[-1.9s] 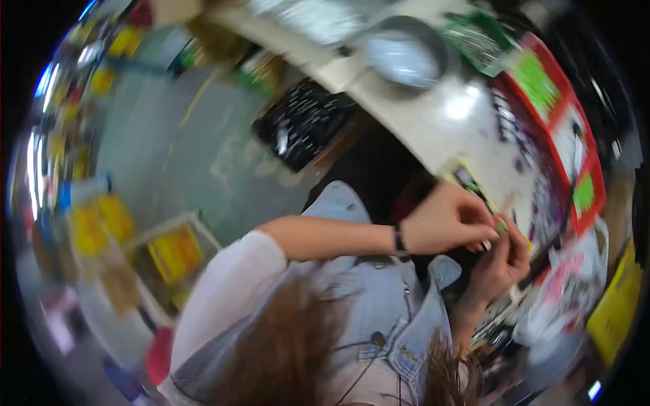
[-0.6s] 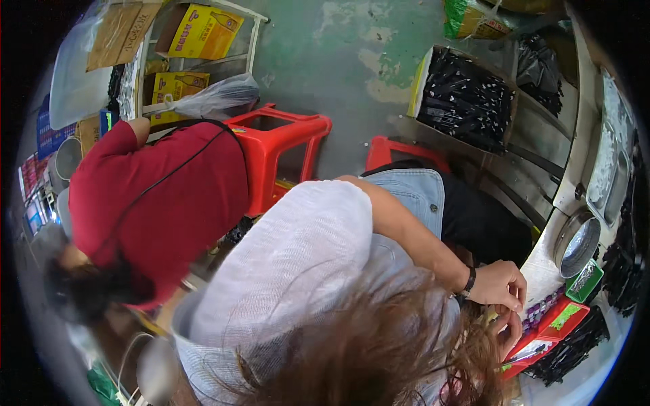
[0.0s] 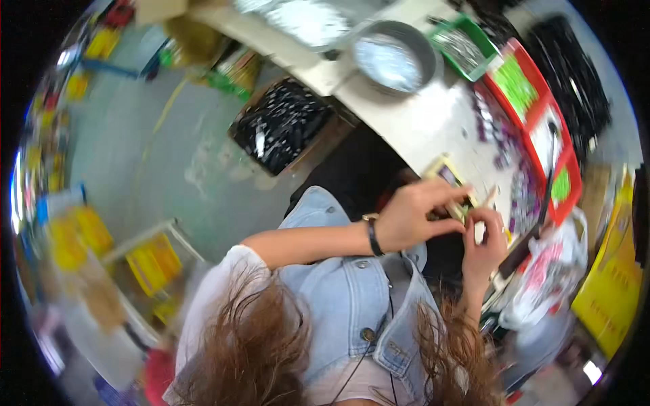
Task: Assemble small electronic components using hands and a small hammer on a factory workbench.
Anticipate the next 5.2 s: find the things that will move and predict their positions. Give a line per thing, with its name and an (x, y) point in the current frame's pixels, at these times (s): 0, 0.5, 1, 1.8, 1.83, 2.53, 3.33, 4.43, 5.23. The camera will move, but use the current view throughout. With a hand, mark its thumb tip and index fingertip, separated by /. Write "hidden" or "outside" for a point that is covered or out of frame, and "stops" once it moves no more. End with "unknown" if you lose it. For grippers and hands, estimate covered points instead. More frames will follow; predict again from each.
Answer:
white plastic lever piece: hidden hidden hidden hidden hidden hidden (410, 84) (464, 199) hidden
white and metal shaft piece: hidden hidden hidden hidden hidden hidden (518, 200) (474, 211) (475, 216)
left hand: (458, 226)/(464, 199) (436, 211)/(459, 197) (431, 208)/(457, 197) (326, 24)/(331, 19) (324, 24)/(328, 20) (291, 2)/outside (411, 82)/(414, 77) (453, 202)/(461, 188) (453, 213)/(469, 205)
right hand: (471, 218)/(475, 214) (465, 206)/(471, 200) (466, 209)/(472, 203) (457, 208)/(470, 199) (464, 212)/(478, 202) (556, 256)/(555, 264) (514, 214)/(522, 201) (465, 228)/(475, 214) (585, 162)/(587, 161)

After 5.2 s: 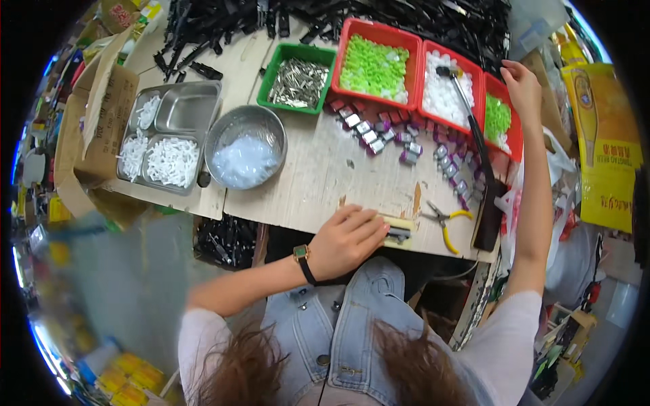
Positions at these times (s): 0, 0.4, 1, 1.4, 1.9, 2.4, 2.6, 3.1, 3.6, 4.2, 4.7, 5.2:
small black-handled hammer: (471, 117) (471, 117) (471, 117) (471, 117) (482, 114) (439, 252) (423, 256) (428, 236) (469, 108) (467, 119) stops
yellow-handled pliers: (445, 219) (445, 219) (445, 219) (445, 219) (445, 219) (445, 219) (445, 219) (445, 219) (445, 219) (448, 217) (362, 237) (341, 234)
black plastic housing with fitted parts: (391, 231) (391, 231) (391, 231) (391, 231) (391, 231) (391, 231) (391, 231) (391, 231) (365, 218) (287, 235) (320, 248) (297, 282)
black plastic cover shell: hidden hidden (402, 212) (379, 225) (382, 226) (382, 226) (382, 226) (382, 226) (365, 215) (287, 234) (323, 242) (301, 277)
left hand: (378, 243)/(386, 228) (373, 244)/(387, 214) (379, 218)/(386, 199) (360, 230)/(367, 213) (357, 239)/(374, 213) (358, 228)/(377, 210) (358, 227)/(376, 210) (363, 233)/(346, 202) (414, 246)/(421, 230) (266, 236)/(300, 228) (337, 238)/(338, 224) (311, 245)/(328, 254)
right hand: (500, 69)/(503, 65) (477, 48)/(482, 51) (411, 225)/(414, 205) (391, 233)/(395, 218) (487, 163)/(500, 144) (439, 276)/(443, 275) (429, 270)/(437, 274) (419, 253)/(428, 255) (472, 114)/(478, 107) (444, 233)/(453, 212) (377, 238)/(380, 232) (354, 231)/(351, 225)

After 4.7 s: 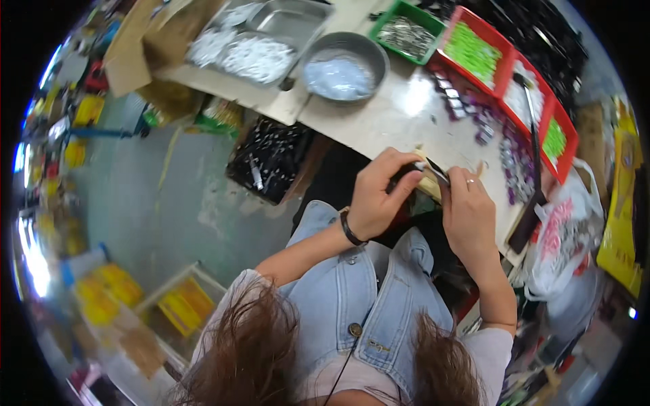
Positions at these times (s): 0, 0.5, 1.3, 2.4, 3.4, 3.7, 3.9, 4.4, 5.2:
yellow-handled pliers: (441, 177) (415, 173) (377, 177) (499, 195) stops
black plastic housing with fitted parts: (404, 172) (365, 203) (323, 219) hidden hidden hidden hidden hidden hidden
black plastic cover shell: (404, 170) (368, 200) (328, 216) hidden hidden hidden hidden hidden hidden
small purple and silver motor: hidden hidden hidden (504, 147) (487, 148) (479, 133) (476, 143) (430, 165) (423, 166)
left hand: (416, 172)/(418, 160) (389, 170)/(401, 186) (348, 184)/(363, 200) outside (417, 169)/(432, 164) (419, 187)/(439, 177) (417, 198)/(440, 180) (397, 40)/(392, 34) (406, 42)/(405, 40)
right hand: (446, 188)/(451, 183) (421, 178)/(422, 171) (389, 173)/(388, 165) (500, 150)/(511, 144) (490, 155)/(492, 145) (481, 139)/(483, 131) (480, 147)/(482, 139) (436, 171)/(441, 155) (416, 176)/(420, 161)

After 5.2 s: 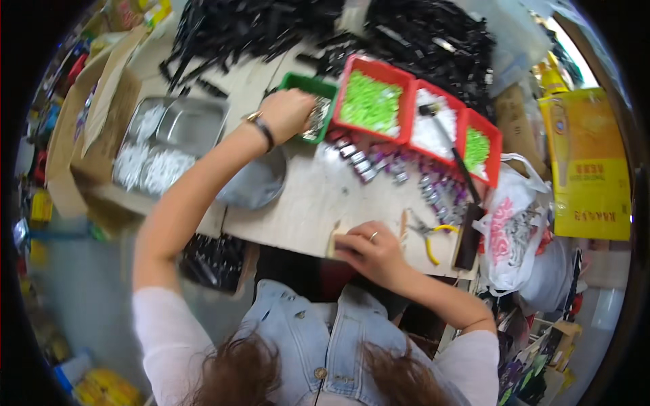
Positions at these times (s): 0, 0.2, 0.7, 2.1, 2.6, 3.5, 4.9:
small white gear on metal pin: hidden hidden hidden (391, 234) (378, 239) (359, 247) hidden
left hand: (303, 117)/(303, 114) (299, 116)/(299, 115) (304, 116)/(304, 116) (381, 247)/(381, 242) (364, 240)/(357, 236) (348, 256)/(350, 253) (365, 261)/(365, 255)
right hand: (342, 252)/(341, 239) (338, 249)/(339, 237) (381, 142)/(375, 125) (392, 233)/(390, 224) (371, 223)/(370, 217) (369, 245)/(371, 239) (374, 249)/(372, 241)

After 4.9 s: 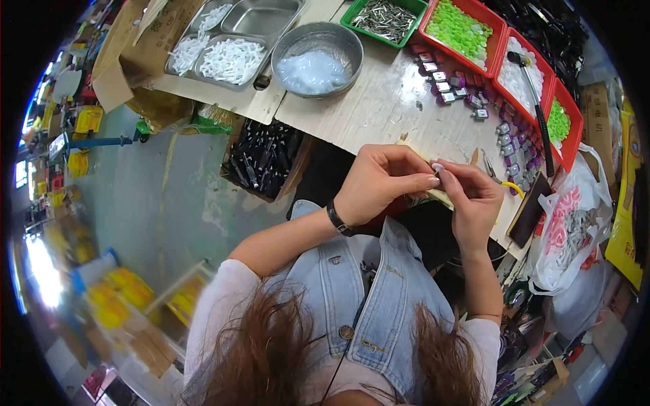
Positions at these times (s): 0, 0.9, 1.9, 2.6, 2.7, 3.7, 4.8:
left hand: (429, 181)/(430, 175) (412, 187)/(417, 177) (414, 177)/(421, 169) (395, 179)/(402, 171) (395, 180)/(401, 170) (399, 188)/(411, 180) (421, 197)/(420, 192)
right hand: (441, 174)/(441, 163) (438, 192)/(440, 183) (435, 178)/(437, 170) (436, 179)/(437, 163) (436, 179)/(436, 163) (562, 145)/(564, 142) (435, 195)/(444, 184)

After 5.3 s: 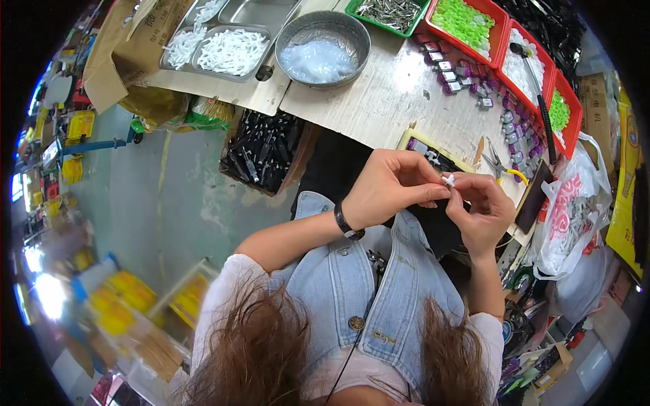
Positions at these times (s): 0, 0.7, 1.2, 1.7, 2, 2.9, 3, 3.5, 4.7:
small white plastic gear: (449, 180) (467, 187) (451, 165) (443, 162) (438, 160) (438, 160) (438, 160) (438, 160) hidden
white plastic lever piece: hidden hidden hidden hidden hidden hidden hidden (315, 65) (451, 166)
left hand: (443, 193)/(439, 187) (456, 189)/(466, 180) (421, 185)/(437, 155) (413, 183)/(439, 158) (319, 44)/(328, 31) (224, 60)/(231, 46) (246, 43)/(249, 33) (312, 61)/(313, 53) (436, 170)/(436, 155)
right hand: (449, 191)/(456, 181) (457, 193)/(466, 190) (459, 173)/(461, 167) (456, 169)/(458, 161) (447, 169)/(451, 166) (566, 199)/(569, 200) (572, 214)/(572, 213) (583, 194)/(587, 184) (471, 180)/(471, 178)

